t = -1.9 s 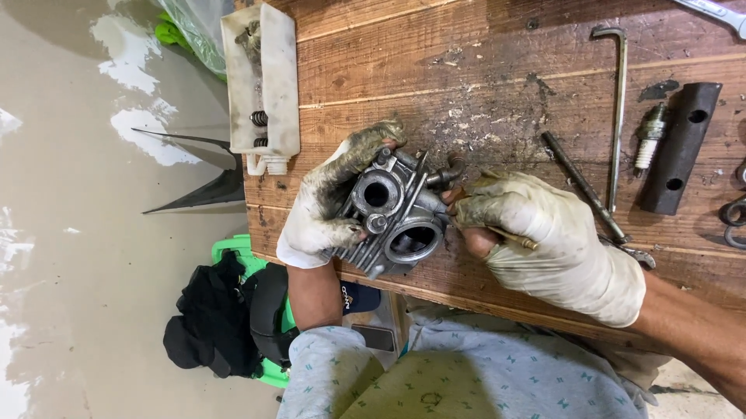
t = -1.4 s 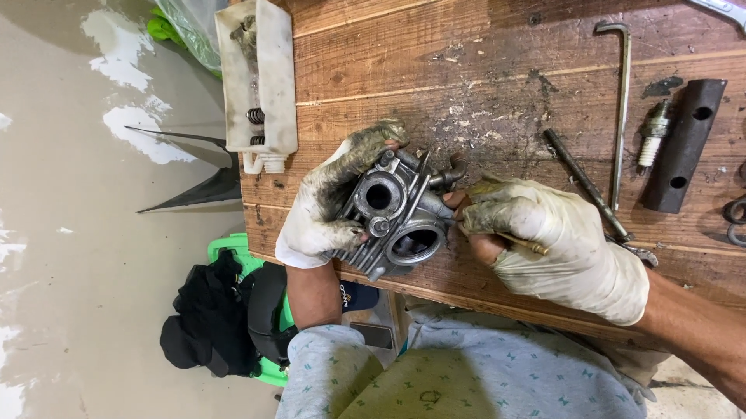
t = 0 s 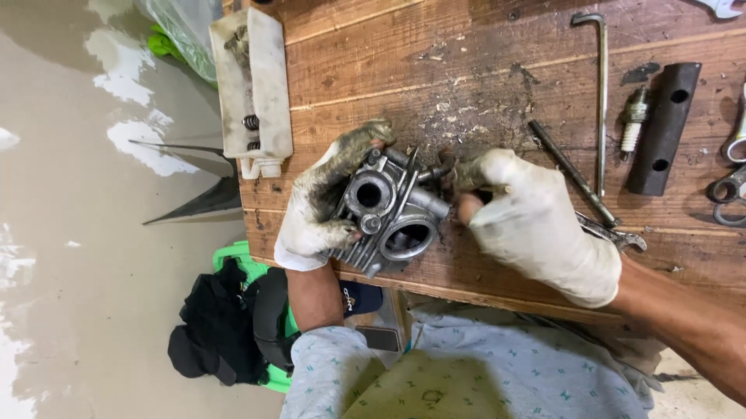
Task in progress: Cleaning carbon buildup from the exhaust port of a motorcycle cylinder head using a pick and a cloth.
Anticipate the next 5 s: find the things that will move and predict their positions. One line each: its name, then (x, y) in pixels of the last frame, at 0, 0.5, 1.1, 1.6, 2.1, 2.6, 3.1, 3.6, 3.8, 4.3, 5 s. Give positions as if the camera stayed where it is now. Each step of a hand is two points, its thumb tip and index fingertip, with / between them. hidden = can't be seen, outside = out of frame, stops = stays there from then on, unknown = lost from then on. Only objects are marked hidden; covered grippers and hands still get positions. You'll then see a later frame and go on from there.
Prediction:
thin brass-handled pick: (480, 196) (487, 218) (491, 218) (493, 228) (496, 235) (486, 241) (472, 266) (487, 261) (475, 260) (465, 263) (461, 265)
left hand: (354, 232)/(378, 142) (356, 230)/(380, 143) (356, 230)/(379, 143) (356, 229)/(378, 142) (356, 229)/(377, 140) (354, 231)/(375, 140) (354, 227)/(374, 141) (345, 220)/(364, 133) (343, 225)/(366, 140) (343, 227)/(370, 141) (345, 228)/(370, 145)
right hand: (467, 188)/(475, 191) (457, 215)/(453, 209) (453, 219)/(460, 213) (464, 219)/(465, 219) (461, 222)/(459, 225) (462, 232)/(454, 233) (450, 255)/(446, 253) (455, 251)/(450, 243) (444, 246)/(436, 244) (441, 250)/(430, 247) (436, 256)/(427, 251)

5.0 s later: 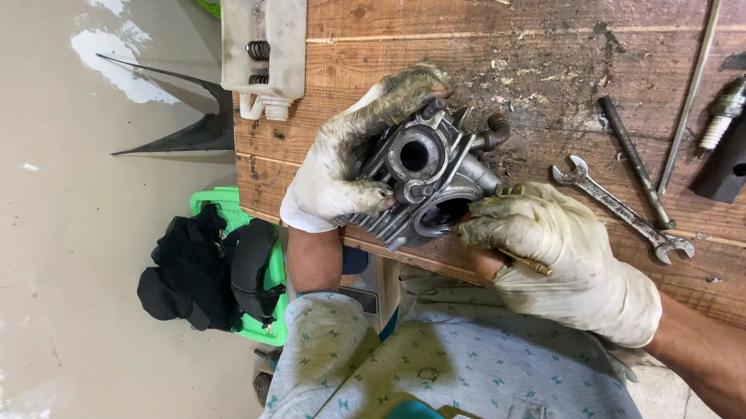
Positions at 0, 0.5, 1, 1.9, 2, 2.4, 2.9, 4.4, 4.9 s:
metal motorcycle cylinder head: (425, 183) (426, 182) (425, 177) (399, 178) (392, 179) (377, 175) (394, 138) (391, 149) (388, 170)
thin brass-handled pick: (505, 251) (511, 258) (544, 270) (499, 215) (488, 217) (441, 228) (557, 150) (572, 155) (532, 217)
left hand: (387, 195)/(427, 95) (389, 194)/(428, 93) (388, 192)/(425, 88) (378, 182)/(409, 71) (378, 181)/(409, 71) (368, 174)/(399, 61) (356, 125)/(386, 73) (392, 111)/(387, 52) (412, 153)/(432, 97)
right hand: (474, 237)/(468, 231) (487, 247)/(475, 235) (510, 262)/(506, 223) (453, 198)/(458, 190) (442, 200)/(442, 191) (426, 193)/(408, 202) (498, 138)/(528, 120) (552, 147)/(573, 128) (503, 205)/(517, 192)

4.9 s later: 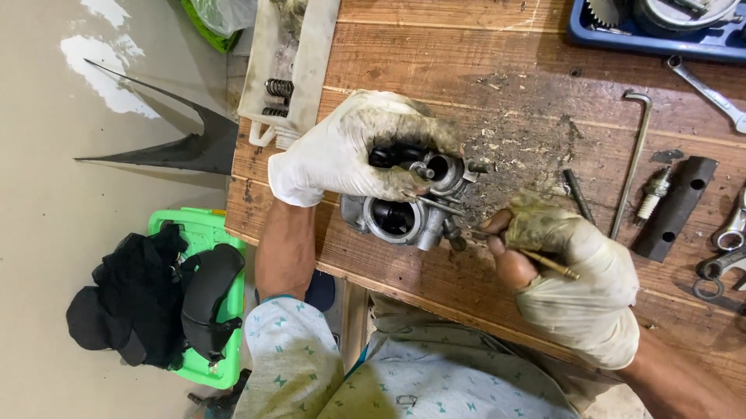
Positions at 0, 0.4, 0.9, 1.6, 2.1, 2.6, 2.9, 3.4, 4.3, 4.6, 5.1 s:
thin brass-handled pick: (522, 251) (490, 248) (495, 235) (507, 210) (491, 223) (494, 224) (500, 205) (495, 214) (495, 203) stops
left hand: (432, 188)/(450, 147) (419, 159)/(453, 132) (421, 151)/(409, 149) (429, 167)/(447, 154) (421, 152)/(406, 153) (424, 154)/(440, 139) (421, 152)/(444, 135) (421, 152)/(442, 138) (424, 149)/(403, 151) (423, 150)/(415, 149) (422, 147)/(417, 150)
right hand: (498, 240)/(511, 230) (470, 230)/(472, 224) (483, 208)/(491, 217) (494, 203)/(487, 196) (548, 149)/(493, 158) (526, 160)/(493, 218) (493, 187)/(492, 205) (489, 188)/(478, 191) (473, 191)/(472, 179) stops

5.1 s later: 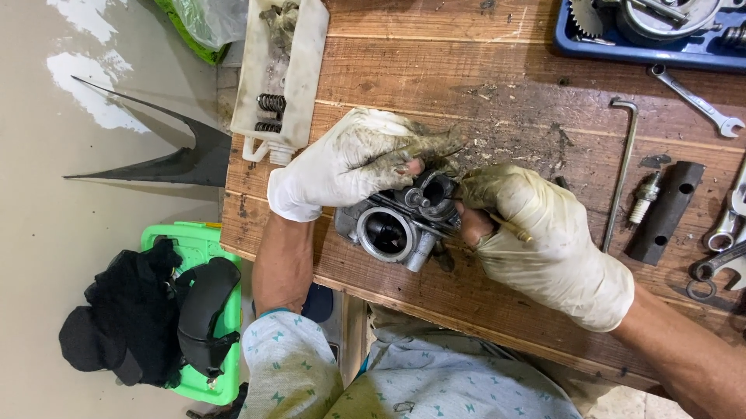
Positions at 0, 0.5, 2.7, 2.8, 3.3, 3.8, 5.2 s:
metal motorcycle cylinder head: (397, 216) (397, 217) (400, 217) (405, 213) (421, 235) (406, 222) (407, 216)
thin brass-handled pick: (493, 216) (490, 206) (534, 196) (583, 202) hidden hidden (605, 148)
left hand: (420, 166)/(415, 166) (424, 166)/(406, 166) (422, 189)/(443, 152) (420, 202)/(446, 136) (416, 161)/(442, 119) (380, 164)/(402, 128) (397, 161)/(409, 134)
right hand: (468, 199)/(471, 193) (452, 197)/(465, 188) (475, 185)/(488, 177) (543, 204)/(543, 185) unknown

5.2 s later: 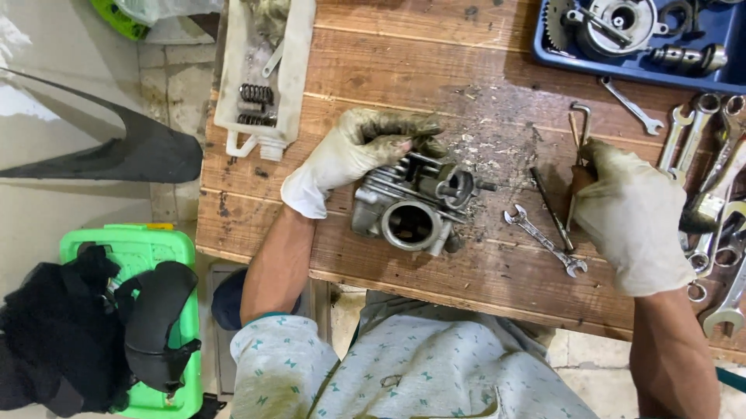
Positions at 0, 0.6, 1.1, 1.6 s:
thin brass-handled pick: (576, 140) (572, 155) stops
left hand: (412, 151)/(422, 126) (400, 138)/(409, 126) (376, 126)/(389, 85) (374, 223)/(340, 153)
right hand: (581, 168)/(596, 181) (527, 235)/(525, 222) (471, 256)/(467, 227) (470, 243)/(470, 216)

